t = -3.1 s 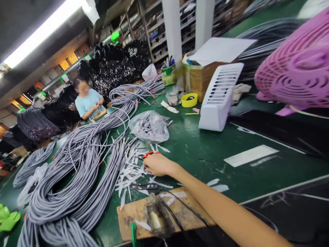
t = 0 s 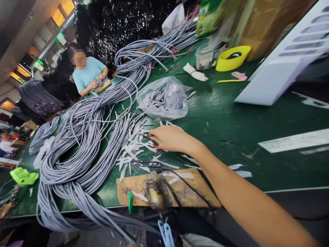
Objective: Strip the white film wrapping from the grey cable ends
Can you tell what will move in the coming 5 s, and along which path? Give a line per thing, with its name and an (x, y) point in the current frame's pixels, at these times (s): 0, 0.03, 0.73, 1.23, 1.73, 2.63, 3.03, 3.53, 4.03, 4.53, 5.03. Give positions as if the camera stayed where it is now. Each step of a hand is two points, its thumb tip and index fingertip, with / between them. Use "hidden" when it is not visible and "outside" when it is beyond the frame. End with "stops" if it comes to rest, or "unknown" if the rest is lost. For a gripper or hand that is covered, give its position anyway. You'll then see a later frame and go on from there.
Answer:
orange-handled scissors: (155, 144) (156, 144) (156, 145) (160, 137) stops
grey cable with white-wrapped end: hidden hidden hidden (116, 150) (131, 168) (133, 147) (133, 147) (128, 150) stops
thin black blade tool: hidden hidden hidden hidden (144, 133) (142, 138) (144, 133) (143, 154) (143, 155) stops
right hand: (153, 138)/(152, 140) (153, 138)/(152, 140) (146, 132)/(142, 131) (135, 139)/(133, 141) (132, 133)/(131, 142) (127, 143)/(136, 145) (134, 133)/(139, 138) (131, 149)/(137, 157) (131, 150)/(135, 157) (131, 150)/(135, 154) (132, 150)/(137, 156)

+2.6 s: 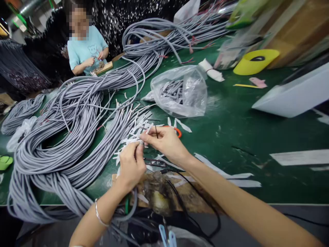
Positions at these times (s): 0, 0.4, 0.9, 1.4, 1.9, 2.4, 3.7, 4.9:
grey cable with white-wrapped end: (140, 142) (139, 141) (131, 144) (133, 145) (130, 145) (132, 146) (126, 147) (126, 146)
thin black blade tool: (156, 132) (159, 126) (149, 150) (151, 152) (150, 153) (150, 154) (145, 158) (145, 154)
left hand: (139, 145)/(145, 148) (139, 148)/(143, 140) (131, 148)/(133, 140) (132, 148)/(136, 141) (129, 149)/(132, 143) (131, 149)/(134, 144) (126, 146)/(133, 153) (128, 145)/(132, 149)
right hand: (137, 136)/(145, 140) (147, 125)/(149, 132) (136, 144)/(141, 153) (137, 145)/(138, 153) (138, 144)/(139, 150) (138, 145)/(141, 152) (133, 156)/(132, 160) (132, 149)/(132, 155)

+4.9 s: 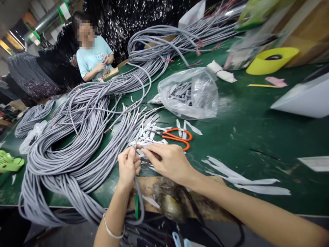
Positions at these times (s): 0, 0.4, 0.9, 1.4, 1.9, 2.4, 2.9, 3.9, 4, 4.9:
grey cable with white-wrapped end: (135, 148) (137, 146) (142, 147) (135, 144) (138, 147) (136, 149) (134, 170) hidden hidden (151, 128)
thin black blade tool: (155, 156) (154, 152) (158, 152) (155, 150) (156, 151) (156, 152) (156, 152) (156, 151) (156, 146) (174, 139)
left hand: (138, 146)/(141, 150) (141, 148)/(142, 155) (140, 153)/(146, 148) (137, 146)/(137, 146) (141, 148)/(139, 153) (140, 149)/(138, 156) (132, 145)/(129, 156) unknown
right hand: (142, 150)/(142, 156) (142, 146)/(143, 154) (144, 146)/(145, 154) (144, 143)/(145, 148) (143, 146)/(145, 153) (141, 146)/(142, 155) (142, 177)/(140, 180) (145, 146)/(145, 154) (146, 142)/(146, 150) (162, 129)/(163, 140)

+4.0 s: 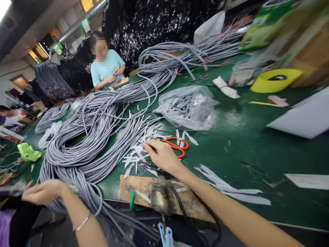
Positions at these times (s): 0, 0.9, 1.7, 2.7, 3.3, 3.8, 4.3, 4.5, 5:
grey cable with white-wrapped end: hidden (150, 134) (153, 135) (142, 131) (150, 134) (151, 135) (151, 134) (146, 137) (154, 137)
thin black blade tool: (153, 149) (166, 144) (169, 146) (179, 134) (171, 142) (170, 147) (168, 136) (161, 157) (169, 134)
right hand: (145, 145)/(145, 152) (157, 135)/(158, 145) (157, 142)/(156, 152) (174, 134)/(167, 137) (158, 134)/(158, 141) (158, 146)/(157, 153) (153, 133)/(155, 136) (151, 149)/(148, 151) (151, 134)/(155, 138)

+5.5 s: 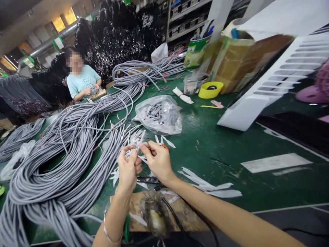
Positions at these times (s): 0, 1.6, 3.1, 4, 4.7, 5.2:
grey cable with white-wrapped end: (137, 148) (130, 148) (132, 145) (150, 146) (151, 144) (153, 145)
thin black blade tool: (151, 150) (152, 143) (146, 137) outside outside outside
left hand: (140, 148)/(133, 149) (136, 151)/(133, 146) (135, 148)/(133, 144) (153, 152)/(148, 147) (156, 148)/(149, 145) (157, 146)/(152, 144)
right hand: (139, 144)/(143, 154) (157, 128)/(152, 144) (145, 139)/(141, 136) outside outside outside

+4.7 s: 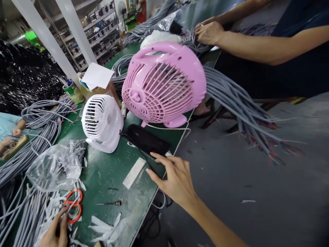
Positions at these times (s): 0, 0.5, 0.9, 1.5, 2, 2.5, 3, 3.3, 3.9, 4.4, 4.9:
grey cable with white-wrapped end: (65, 211) (65, 213) (36, 228) outside outside outside outside outside outside outside outside
thin black blade tool: (150, 165) (150, 200) (119, 230) (72, 231) (107, 211) outside outside outside outside hidden hidden
left hand: (67, 218)/(67, 210) (66, 216)/(68, 208) (35, 236)/(40, 222) outside outside outside outside outside outside outside outside
right hand: (149, 168)/(150, 158) (142, 191)/(138, 190) (110, 222)/(107, 222) (66, 238)/(70, 236) (95, 214)/(101, 209) outside outside outside outside outside outside

